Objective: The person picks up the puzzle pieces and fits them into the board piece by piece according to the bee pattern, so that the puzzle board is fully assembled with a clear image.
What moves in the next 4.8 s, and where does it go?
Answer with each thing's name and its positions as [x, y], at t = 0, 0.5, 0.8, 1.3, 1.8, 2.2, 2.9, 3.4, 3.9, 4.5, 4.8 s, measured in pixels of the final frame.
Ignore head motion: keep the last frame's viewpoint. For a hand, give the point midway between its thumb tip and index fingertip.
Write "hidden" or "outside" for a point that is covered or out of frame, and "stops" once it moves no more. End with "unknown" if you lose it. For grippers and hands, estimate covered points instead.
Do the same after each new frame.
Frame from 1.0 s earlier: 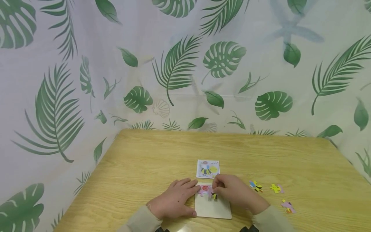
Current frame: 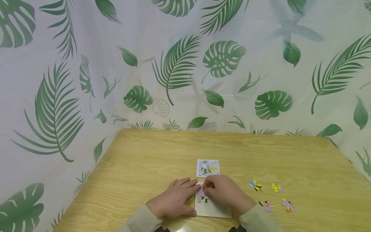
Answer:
right hand: [208, 185] [210, 185] [210, 185] [209, 187] [210, 187] [211, 186] [218, 181] [227, 179] [238, 179] [249, 177] [253, 176]

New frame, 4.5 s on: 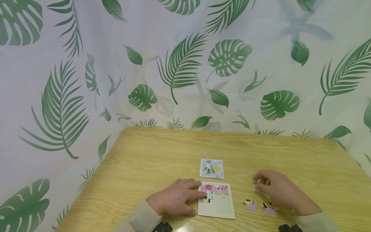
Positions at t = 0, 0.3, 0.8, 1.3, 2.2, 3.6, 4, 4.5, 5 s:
puzzle piece with blue wing and yellow-black stripes: [256, 184] [256, 184] [259, 185] [259, 185] [260, 185] [232, 189] [221, 195] [215, 199] [214, 200]
right hand: [253, 178] [257, 177] [257, 180] [257, 180] [259, 181] [236, 178] [224, 181] [217, 185] [217, 184]

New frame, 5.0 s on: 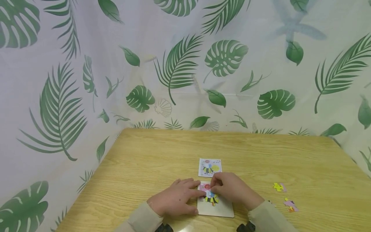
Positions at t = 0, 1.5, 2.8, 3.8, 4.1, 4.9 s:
left hand: [208, 195] [212, 200] [213, 201] [213, 201] [212, 200] [211, 199]
right hand: [215, 183] [217, 183] [219, 184] [236, 177] [247, 178] [268, 174]

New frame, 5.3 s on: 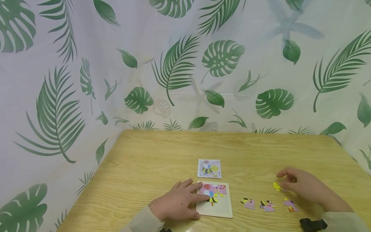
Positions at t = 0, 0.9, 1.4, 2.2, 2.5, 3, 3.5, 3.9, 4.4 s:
puzzle piece with yellow bee face: [278, 187] [279, 187] [279, 187] [279, 187] [271, 186] [251, 187] [228, 194] [220, 196] [219, 197]
right hand: [275, 175] [276, 180] [278, 181] [279, 179] [272, 177] [253, 177] [232, 182] [226, 185] [225, 187]

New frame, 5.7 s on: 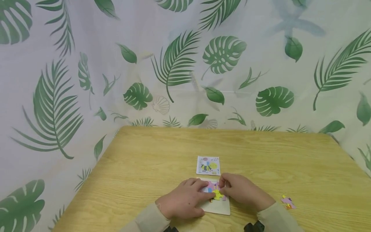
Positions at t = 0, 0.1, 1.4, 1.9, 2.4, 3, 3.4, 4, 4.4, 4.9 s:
left hand: [214, 196] [214, 196] [214, 195] [209, 192] [205, 193] [205, 192] unknown
right hand: [223, 183] [223, 182] [222, 186] [224, 186] [224, 186] [235, 179] [244, 179] [249, 185] [249, 192] [248, 194]

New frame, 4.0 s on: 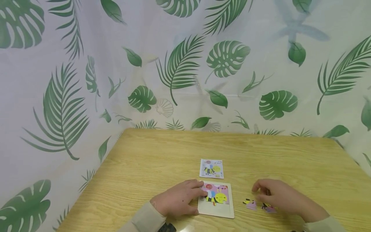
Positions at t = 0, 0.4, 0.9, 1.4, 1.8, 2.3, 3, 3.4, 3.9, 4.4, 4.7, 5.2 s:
pink corner puzzle piece with yellow-black stripes: [250, 204] [250, 204] [250, 203] [250, 204] [250, 204] [249, 204] [239, 206] [224, 203] [208, 203] [205, 205] stops
right hand: [253, 189] [252, 196] [251, 198] [250, 197] [251, 198] [248, 197] [242, 195] [226, 189] [214, 190] stops

